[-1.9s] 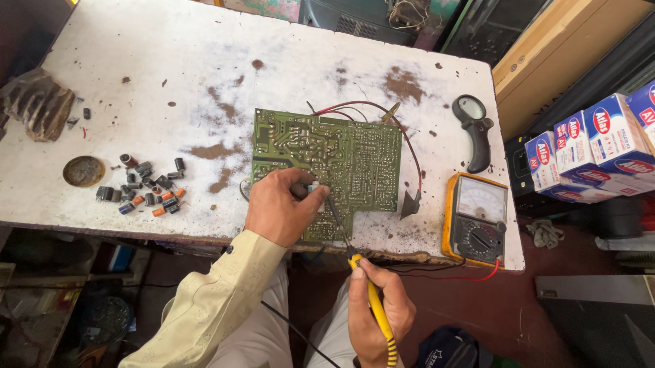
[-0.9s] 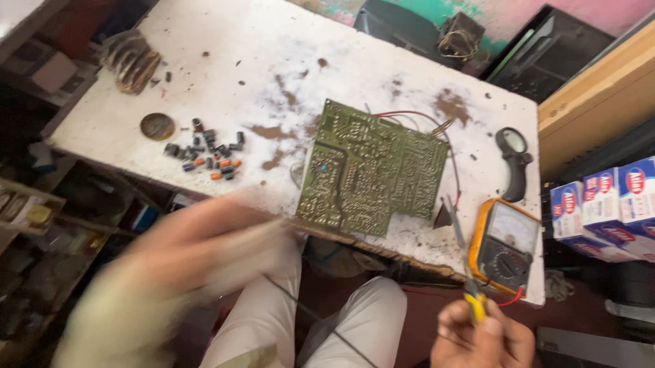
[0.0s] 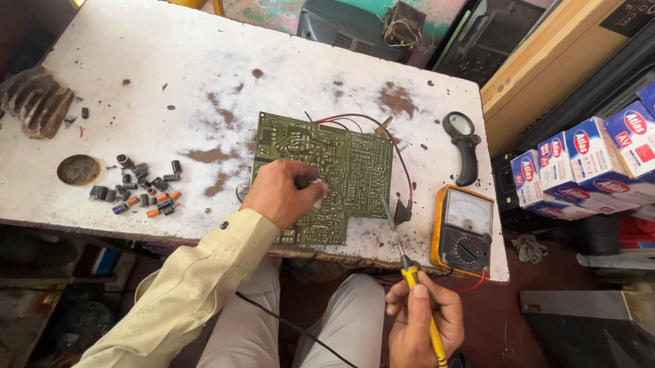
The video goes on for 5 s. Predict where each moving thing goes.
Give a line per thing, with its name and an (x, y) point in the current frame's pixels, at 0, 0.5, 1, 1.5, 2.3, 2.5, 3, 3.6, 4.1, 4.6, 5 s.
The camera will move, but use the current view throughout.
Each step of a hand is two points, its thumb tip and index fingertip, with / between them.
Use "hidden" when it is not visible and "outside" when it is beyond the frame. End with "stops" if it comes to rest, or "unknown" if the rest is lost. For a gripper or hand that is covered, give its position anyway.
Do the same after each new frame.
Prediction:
yellow soldering iron: (411, 276) (377, 267) (363, 263) (357, 264) (440, 275) (426, 271) (401, 272) (384, 260) (388, 255) (391, 250) (391, 250)
small silver and white metal part: (311, 185) (309, 185) (313, 186) (314, 187) (192, 273) (154, 299) (314, 192) (291, 201) (300, 200) (264, 162) (280, 169)
left hand: (325, 185)/(315, 174) (322, 189)/(314, 181) (327, 190)/(317, 183) (328, 194)/(317, 184) (261, 228)/(255, 211) (170, 269)/(154, 251) (326, 193)/(317, 184) (294, 199)/(291, 190) (304, 196)/(299, 180) (267, 157)/(264, 141) (278, 170)/(276, 150)
right hand: (420, 290)/(421, 278) (385, 281)/(386, 269) (367, 272)/(367, 262) (360, 271)/(361, 267) (461, 291)/(453, 285) (441, 285)/(438, 274) (418, 279)/(411, 273) (401, 259)/(394, 262) (402, 253)/(396, 261) (404, 248)/(400, 257) (400, 247)/(398, 256)

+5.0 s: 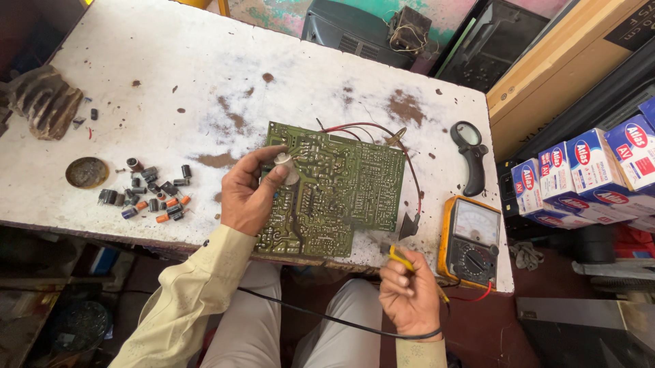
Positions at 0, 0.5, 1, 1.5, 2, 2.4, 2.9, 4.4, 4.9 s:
yellow soldering iron: (395, 254) (395, 260) (393, 259) (392, 255) (396, 260) (392, 258) (390, 261) (421, 306) (381, 272)
right hand: (404, 250)/(402, 260) (411, 258)/(400, 265) (407, 256)/(399, 265) (403, 252)/(398, 262) (412, 258)/(403, 266) (406, 256)/(397, 265) (408, 263)/(402, 264) (432, 301)/(424, 304) (400, 273)/(390, 276)

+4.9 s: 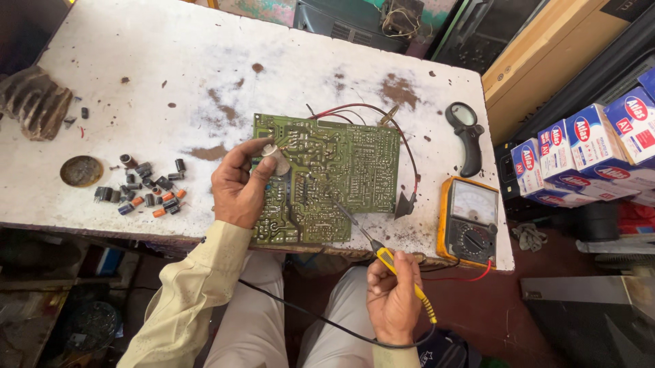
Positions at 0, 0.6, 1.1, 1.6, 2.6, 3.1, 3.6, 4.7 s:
yellow soldering iron: (385, 256) (388, 250) (403, 250) (386, 250) (423, 290) (381, 259) (379, 257) (394, 263)
small silver and white metal part: (275, 159) (278, 158) (279, 157) (279, 156) (275, 158) (275, 160) (279, 160) (304, 193)
left hand: (271, 161)/(267, 141) (275, 160)/(271, 140) (275, 157)/(271, 139) (275, 157)/(272, 139) (273, 159)/(268, 141) (271, 163)/(266, 143) (275, 162)/(272, 143) (302, 192)/(308, 176)
right hand: (403, 256)/(393, 259) (401, 248)/(394, 255) (416, 248)/(406, 256) (400, 248)/(392, 252) (435, 284)/(426, 290) (400, 260)/(394, 263) (395, 256)/(384, 263) (412, 265)/(404, 266)

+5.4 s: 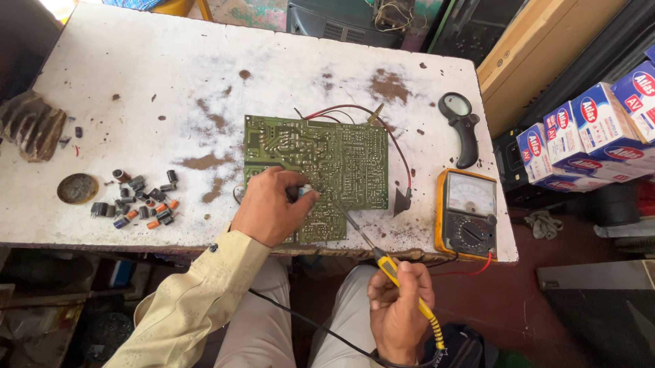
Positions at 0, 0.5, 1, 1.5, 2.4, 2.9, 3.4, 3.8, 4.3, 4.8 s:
yellow soldering iron: (387, 265) (358, 263) (338, 267) (335, 266) (365, 264) (439, 235) (324, 222) (159, 205) (123, 192) (189, 208)
small silver and white metal part: (301, 192) (298, 192) (296, 192) (296, 193) (304, 190) outside (66, 180) (75, 170) (78, 170) (49, 171)
left hand: (314, 195)/(304, 181) (313, 196)/(301, 184) (312, 195)/(297, 184) (310, 195)/(296, 185) (315, 188)/(303, 178) (117, 358)/(110, 349) (74, 175)/(62, 166) (84, 164)/(76, 161) (88, 165)/(83, 164) (67, 166)/(54, 155)
right hand: (406, 266)/(398, 270) (369, 269)/(363, 271) (334, 272)/(344, 272) (330, 275)/(340, 272) (376, 268)/(376, 274) (439, 213)/(426, 220) unknown

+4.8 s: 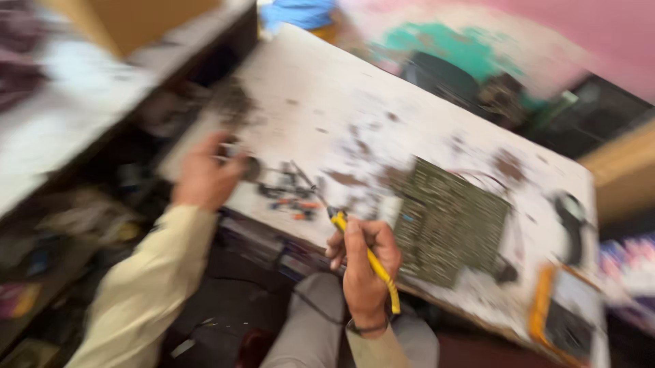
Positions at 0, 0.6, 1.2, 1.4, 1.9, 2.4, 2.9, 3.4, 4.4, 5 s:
yellow soldering iron: (343, 224) (513, 349) (453, 323) (453, 318) (448, 316) (446, 313) (448, 311) (516, 353) (489, 330) (469, 315)
small silver and white metal part: (231, 150) (433, 234) (426, 230) (424, 231) (421, 231) (420, 231) (422, 231) (425, 228) (431, 224) (426, 228)
left hand: (247, 152)/(237, 139) (443, 242)/(440, 225) (436, 237)/(428, 222) (434, 239)/(426, 223) (432, 241)/(422, 225) (431, 240)/(421, 226) (432, 240)/(421, 225) (264, 290)/(261, 274) (442, 232)/(432, 223) (436, 231)/(430, 224)
right hand: (354, 226)/(349, 233) (534, 365)/(524, 360) (459, 332)/(456, 328) (460, 326)/(455, 323) (449, 323)/(454, 319) (446, 320)/(450, 319) (453, 320)/(450, 321) (544, 367)/(533, 363) (505, 343)/(496, 341) (486, 322)/(475, 326)

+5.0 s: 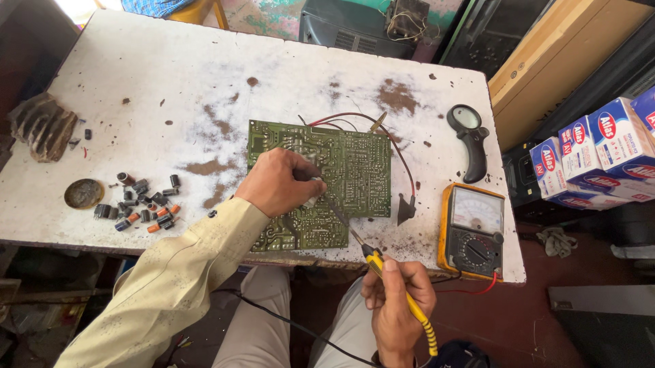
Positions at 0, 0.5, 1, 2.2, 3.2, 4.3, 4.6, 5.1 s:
yellow soldering iron: (376, 262) (376, 258) (376, 260) (384, 250) (373, 255) (444, 271) (438, 279) (423, 274)
small silver and white metal part: (311, 188) (311, 189) (309, 188) (309, 185) (312, 182) (149, 262) (278, 169) (307, 172)
left hand: (321, 188)/(317, 182) (321, 188)/(315, 180) (318, 192)/(311, 184) (320, 192)/(311, 184) (321, 190)/(313, 179) (160, 273)/(146, 259) (286, 178)/(287, 161) (319, 179)/(314, 167)
right hand: (391, 264)/(384, 271) (394, 258)/(387, 271) (395, 258)/(387, 271) (400, 246)/(397, 261) (388, 251)/(385, 271) (469, 282)/(456, 277) (460, 287)/(453, 289) (443, 279)/(436, 281)

